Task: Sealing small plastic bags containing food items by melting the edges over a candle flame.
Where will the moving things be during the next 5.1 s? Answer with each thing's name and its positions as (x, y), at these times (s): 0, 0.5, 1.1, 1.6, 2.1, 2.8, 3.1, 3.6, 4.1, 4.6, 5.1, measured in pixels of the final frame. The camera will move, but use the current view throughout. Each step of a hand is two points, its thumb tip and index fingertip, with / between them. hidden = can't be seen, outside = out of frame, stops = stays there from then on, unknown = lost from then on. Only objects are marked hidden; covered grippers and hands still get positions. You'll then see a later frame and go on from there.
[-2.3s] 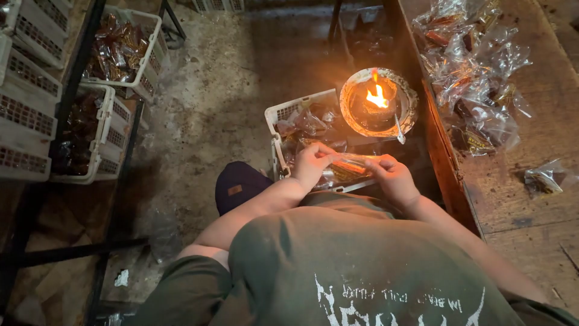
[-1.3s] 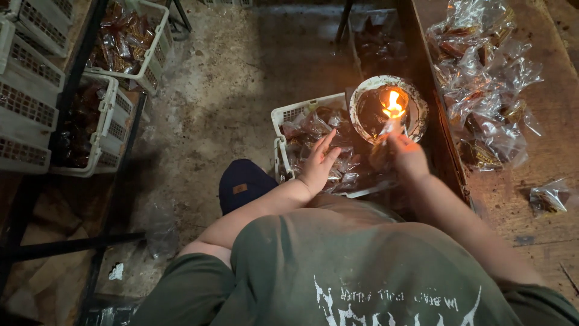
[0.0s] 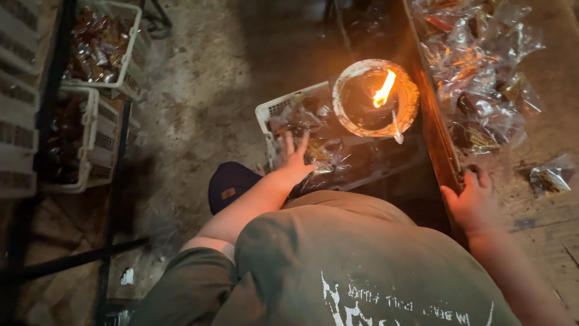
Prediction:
small clear bag of brown food: (318, 156) (323, 159) (329, 163) (329, 163) (329, 163) (329, 163) (329, 163) (329, 163) (329, 163) hidden hidden
small clear bag of brown food: hidden hidden hidden hidden hidden hidden hidden (536, 98) (531, 113) (504, 87) (368, 168)
pile of clear food bags: (475, 72) (475, 72) (475, 72) (475, 72) (475, 72) (448, 46) (445, 77) (470, 114) (515, 144) stops
left hand: (315, 167)/(307, 133) (360, 145)/(349, 129) (310, 141)/(305, 135) (262, 176)/(247, 160) (243, 182)/(217, 175) (244, 174)/(219, 171) (244, 174)/(219, 170) (238, 178)/(218, 176) (241, 184)/(220, 179) (300, 144)/(288, 132) (368, 157)/(363, 162)
right hand: (444, 189)/(465, 169) (437, 190)/(455, 176) (437, 186)/(451, 173) (536, 167)/outside (543, 90)/(568, 76) outside (454, 33)/(465, 36) (471, 107)/(475, 97) (519, 125)/(547, 108) (544, 69)/(560, 64) (392, 137)/(386, 128)

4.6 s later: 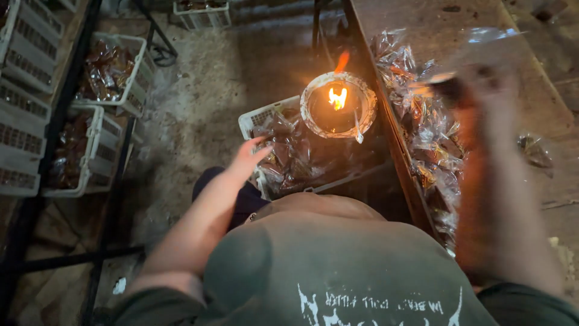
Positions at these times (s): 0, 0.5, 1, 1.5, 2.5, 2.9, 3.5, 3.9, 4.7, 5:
small clear bag of brown food: (441, 89) (334, 167) (342, 154) (335, 145) hidden hidden hidden hidden hidden hidden
small clear bag of brown food: hidden hidden hidden hidden (408, 104) (322, 167) (320, 163) (335, 158) (344, 150) (332, 164)
left hand: (271, 146)/(263, 138) (330, 155)/(326, 161) (356, 167)/(343, 152) (341, 127)/(348, 142) (312, 154)/(301, 149) (319, 154)/(322, 151) (317, 150)/(315, 151) (343, 173)/(336, 164) (341, 160)/(338, 154) (333, 154)/(330, 151)
right hand: (462, 69)/(478, 65) (351, 137)/(345, 130) (366, 125)/(365, 127) (352, 132)/(349, 134) (402, 120)/(419, 107) (323, 175)/(315, 156) (332, 156)/(339, 156) (359, 131)/(360, 135) (350, 134)/(350, 140) (339, 142)/(342, 146)

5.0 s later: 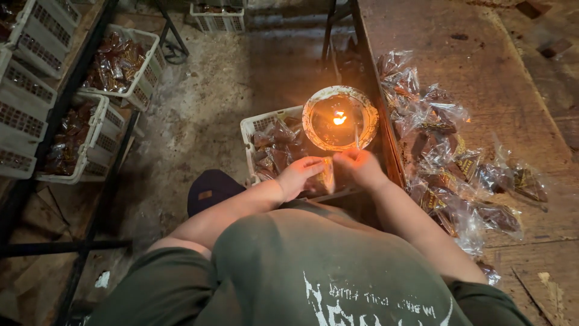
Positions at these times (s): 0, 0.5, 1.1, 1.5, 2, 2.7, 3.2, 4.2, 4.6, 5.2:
small clear bag of brown food: hidden (410, 126) (316, 164) (323, 171) (331, 165) (342, 160) hidden hidden hidden hidden
small clear bag of brown food: hidden hidden hidden hidden hidden hidden hidden hidden (422, 137) (320, 171)
pile of clear food bags: (441, 158) (441, 158) (441, 158) (441, 158) (441, 158) (441, 158) (441, 158) (431, 112) (455, 153) (450, 173)
left hand: (328, 165)/(326, 161) (309, 164)/(301, 159) (313, 165)/(311, 158) (319, 165)/(314, 164) (335, 182)/(329, 171) (336, 174)/(336, 165) (314, 171)/(299, 165) (300, 170)/(297, 166) (309, 179)/(309, 173) (325, 171)/(322, 156)
right hand: (335, 154)/(338, 158) (419, 121)/(422, 121) (351, 156)/(347, 150) (338, 159)/(336, 147) (358, 138)/(357, 147) (350, 143)/(348, 149) (343, 150)/(344, 153) (389, 91)/(392, 83) (410, 148)/(432, 129) (332, 172)/(333, 166)

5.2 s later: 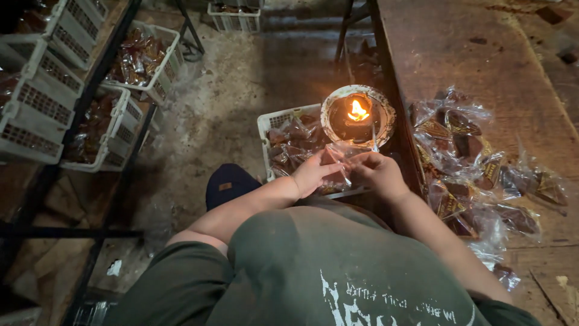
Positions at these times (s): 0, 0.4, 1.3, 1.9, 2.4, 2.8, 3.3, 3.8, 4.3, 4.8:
small clear bag of brown food: (338, 167) (335, 173) (344, 177) (337, 169) (353, 147) (356, 150) (340, 178) hidden hidden hidden
small clear bag of brown food: hidden hidden hidden hidden hidden hidden hidden (429, 138) (353, 171) (328, 159)
left hand: (344, 166)/(341, 152) (333, 162)/(334, 149) (337, 167)/(335, 166) (331, 159)/(330, 151) (360, 147)/(359, 153) (359, 159)/(356, 160) (342, 166)/(342, 156) (328, 158)/(322, 151) (333, 166)/(334, 153) (329, 167)/(317, 142)
right hand: (350, 168)/(351, 161) (350, 165)/(354, 160) (365, 150)/(363, 138) (352, 161)/(354, 168) (393, 139)/(397, 134) (365, 147)/(359, 155) (347, 162)/(350, 173) (446, 133)/(451, 145) (365, 155)/(379, 141) (378, 147)/(375, 150)

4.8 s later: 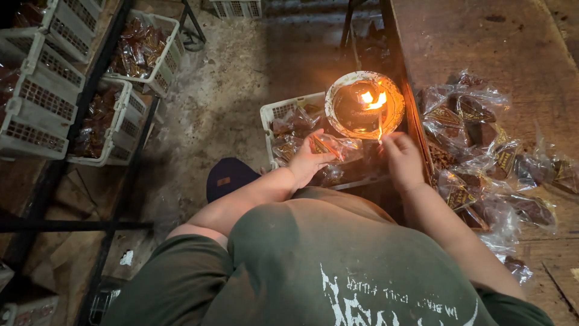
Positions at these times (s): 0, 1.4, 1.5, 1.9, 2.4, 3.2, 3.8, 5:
small clear bag of brown food: (333, 148) (344, 167) (348, 159) (360, 149) (356, 136) hidden hidden hidden
small clear bag of brown food: (445, 122) (445, 122) (445, 122) (445, 122) (445, 122) (441, 121) (339, 167) (359, 136)
left hand: (334, 156)/(321, 131) (355, 184)/(347, 168) (351, 178)/(347, 162) (356, 163)/(352, 167) (356, 139)/(361, 148) (325, 145)/(310, 136) (350, 171)/(349, 156) (360, 141)/(360, 147)
right hand: (384, 135)/(382, 138) (356, 150)/(358, 156) (382, 136)/(381, 138) (401, 130)/(395, 129) (383, 130)/(375, 134) (434, 138)/(453, 123) (352, 163)/(351, 164) (393, 129)/(392, 130)

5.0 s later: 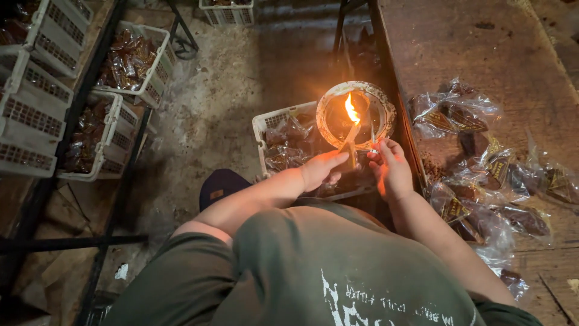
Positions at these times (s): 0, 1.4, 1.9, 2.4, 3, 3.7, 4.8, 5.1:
small clear bag of brown food: (434, 120) (426, 120) (383, 152) (339, 164) (330, 172) (345, 142) hidden hidden
left hand: (350, 153)/(350, 159) (327, 170)/(322, 161) (345, 194)/(336, 146) (327, 166)/(322, 149) (323, 156)/(323, 157) (352, 134)/(353, 145) (303, 148)/(278, 136) (318, 163)/(317, 149)
right hand: (383, 141)/(382, 141) (421, 140)/(438, 113) (385, 133)/(361, 156) (356, 148)/(358, 143) (345, 158)/(347, 167) (381, 138)/(380, 138) (369, 142)/(372, 138) (451, 96)/(484, 71)

